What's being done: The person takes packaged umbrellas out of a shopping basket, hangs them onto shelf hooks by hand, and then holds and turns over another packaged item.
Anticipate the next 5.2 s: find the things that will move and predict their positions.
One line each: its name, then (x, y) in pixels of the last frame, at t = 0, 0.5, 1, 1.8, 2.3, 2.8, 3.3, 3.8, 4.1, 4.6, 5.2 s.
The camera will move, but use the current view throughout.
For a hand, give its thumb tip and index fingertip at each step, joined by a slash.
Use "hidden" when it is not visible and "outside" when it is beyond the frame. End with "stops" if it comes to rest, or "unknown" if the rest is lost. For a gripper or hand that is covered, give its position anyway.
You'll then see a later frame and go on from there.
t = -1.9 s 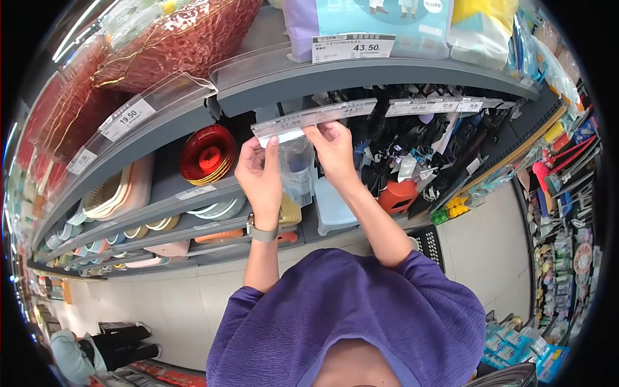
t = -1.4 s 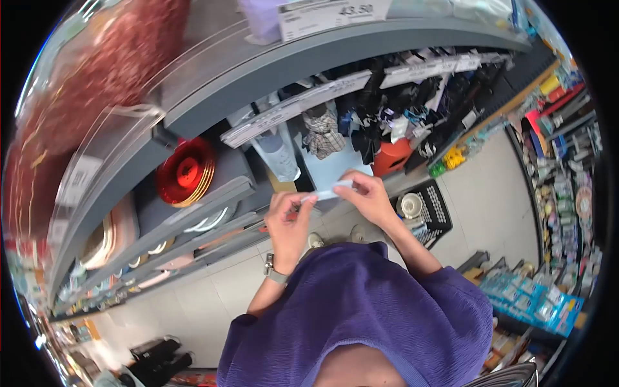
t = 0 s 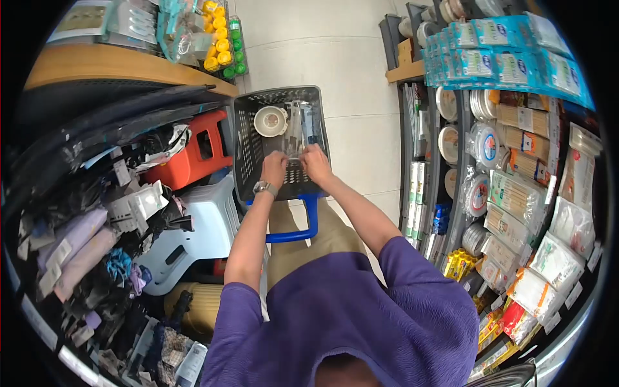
folded umbrella in clear and light-blue package: (294, 134) (293, 122) (293, 120) (292, 136) stops
folded umbrella in clear and light-blue package: (189, 373) (189, 373) (189, 373) (189, 373) (189, 373) (189, 373) outside outside outside outside outside
left hand: (284, 159)/(285, 158) (289, 152)/(291, 149) (290, 149)/(290, 151) (250, 213)/(247, 211) (230, 336)/(229, 332) outside outside outside outside outside (242, 379)/(239, 379)
right hand: (304, 160)/(301, 158) (303, 147)/(303, 147) (301, 150)/(300, 150) (298, 212)/(303, 208) (211, 312)/(214, 306) (196, 371)/(195, 369) outside outside outside outside (261, 375)/(257, 374)

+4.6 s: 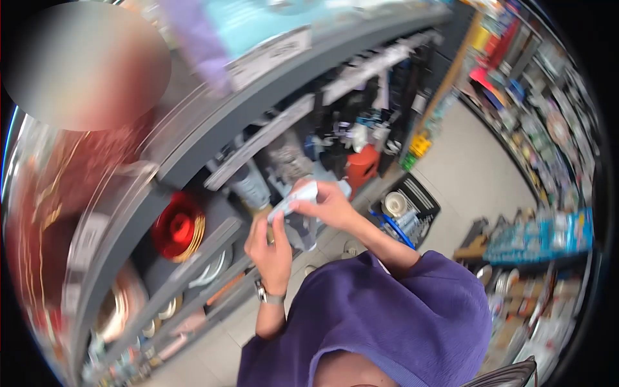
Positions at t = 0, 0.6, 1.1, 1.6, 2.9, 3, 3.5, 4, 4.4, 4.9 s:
folded umbrella in clear and light-blue package: (300, 219) (431, 218) (450, 206) (437, 201) (432, 206) (432, 206) hidden hidden hidden hidden
left hand: (278, 215)/(276, 215) (421, 209)/(423, 206) (437, 205)/(438, 204) (422, 207)/(421, 207) (403, 206)/(398, 207) (394, 210)/(391, 211) (343, 217)/(339, 213) (210, 194)/(202, 186) (213, 169)/(189, 152) (207, 166)/(192, 159)
right hand: (295, 207)/(292, 202) (433, 220)/(435, 215) (442, 217)/(442, 216) (428, 218)/(428, 218) (418, 218)/(418, 221) (414, 210)/(414, 213) (350, 199)/(349, 200) (249, 175)/(246, 156) (231, 162)/(231, 137) (241, 152)/(240, 141)

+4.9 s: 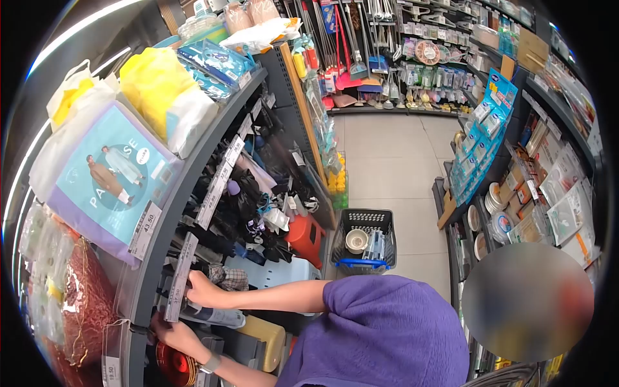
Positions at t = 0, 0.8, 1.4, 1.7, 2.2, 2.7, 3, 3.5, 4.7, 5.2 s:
folded umbrella in clear and light-blue package: (211, 315) (226, 319) (298, 290) (334, 244) (371, 221) (373, 236) (376, 227) (380, 233) (374, 251) (374, 251)
left hand: (165, 311)/(155, 310) (187, 325)/(187, 324) (276, 290)/(276, 292) (317, 241)/(316, 239) (361, 218)/(362, 220) (367, 226)/(366, 227) (370, 223)/(370, 225) (369, 248)/(369, 250) (331, 269)/(330, 273) (334, 364)/(337, 367)
right hand: (181, 291)/(176, 285) (195, 296)/(193, 298) (298, 276)/(302, 275) (342, 233)/(344, 231) (380, 218)/(381, 218) (382, 232)/(383, 233) (383, 227)/(385, 228) (380, 247)/(380, 248) (384, 250)/(387, 253) (378, 252)/(380, 255)

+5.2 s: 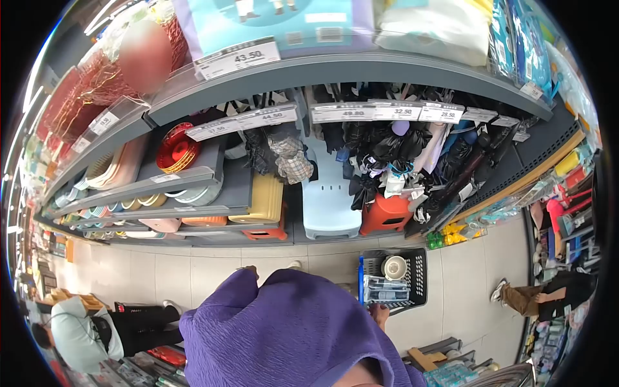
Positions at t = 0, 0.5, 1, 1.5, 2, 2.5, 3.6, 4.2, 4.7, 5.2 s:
black shopping basket with blue handle: (394, 280) (384, 279) (376, 276) (371, 278) (366, 285) (354, 291) (288, 271) stops
black patterned folded umbrella with white tag: (257, 151) (257, 151) (257, 151) (257, 151) (257, 151) (257, 151) (257, 151) (255, 157) (268, 157) (272, 171)
left hand: (253, 276)/(250, 279) (262, 254)/(258, 257) (237, 273)/(238, 270) (245, 264)/(242, 266) (264, 267)/(261, 266) (284, 286)/(283, 283) (190, 127)/(195, 123) (200, 105)/(203, 100) (225, 97)/(218, 87) (225, 94)/(217, 84)
right hand: (376, 303)/(372, 306) (364, 291)/(364, 297) (352, 297)/(364, 297) (348, 299)/(358, 300) (337, 301)/(340, 304) (313, 307)/(322, 308) (225, 131)/(227, 120) (235, 112)/(240, 100) (244, 102)/(245, 99) (240, 123)/(240, 117)

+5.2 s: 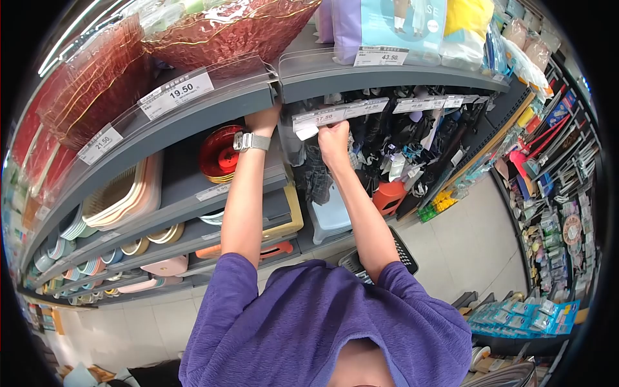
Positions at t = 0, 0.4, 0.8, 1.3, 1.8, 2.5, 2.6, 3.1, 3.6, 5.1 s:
black patterned folded umbrella with white tag: (315, 170) (316, 167) (319, 169) (311, 162) (311, 159) (321, 166) (322, 168) (324, 177) (326, 159) (337, 165)
left hand: (283, 93)/(269, 82) (278, 95)/(273, 91) (278, 93)/(271, 91) (281, 93)/(273, 86) (284, 100)/(277, 96) (306, 128)/(304, 120) (309, 130)/(305, 120) (304, 131)/(301, 118) (290, 126)/(286, 118) (295, 127)/(289, 115)
right hand: (315, 117)/(315, 112) (322, 119)/(322, 114) (316, 121)/(316, 117) (317, 120)/(315, 115) (315, 116)/(316, 112) (323, 122)/(325, 120) (324, 122)/(326, 120) (329, 114)/(327, 109) (318, 109)/(317, 100) (321, 110)/(326, 105)

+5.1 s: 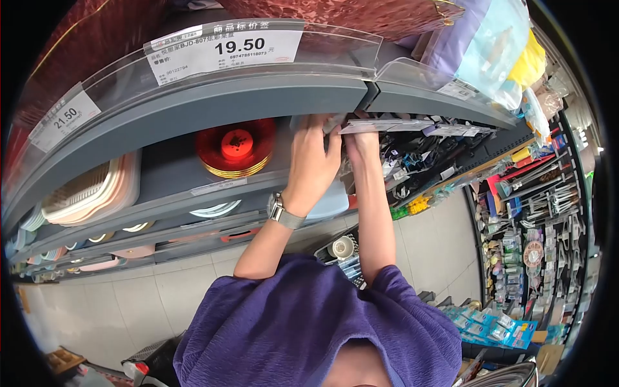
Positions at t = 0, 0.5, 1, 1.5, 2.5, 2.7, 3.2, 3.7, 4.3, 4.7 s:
black shopping basket with blue handle: (344, 255) (344, 255) (344, 255) (344, 255) (344, 255) (344, 255) (344, 255) (364, 264) stops
black patterned folded umbrella with white tag: (344, 164) (345, 167) (346, 169) (335, 175) (319, 153) (314, 154) (319, 145) stops
left hand: (336, 127)/(332, 111) (350, 132)/(336, 110) (347, 128)/(338, 119) (354, 136)/(347, 123) (330, 111)/(318, 93) (314, 120)/(310, 106) (341, 246)/(336, 239) (344, 264)/(339, 258) (335, 291)/(337, 286) (333, 291)/(331, 286)
right hand: (353, 109)/(357, 103) (350, 115)/(355, 103) (357, 123)/(360, 114) (365, 124)/(369, 122) (338, 93)/(340, 86) (323, 104)/(330, 98) (345, 242)/(347, 236) (350, 295)/(350, 295) (351, 302)/(350, 303) (345, 301)/(345, 303)

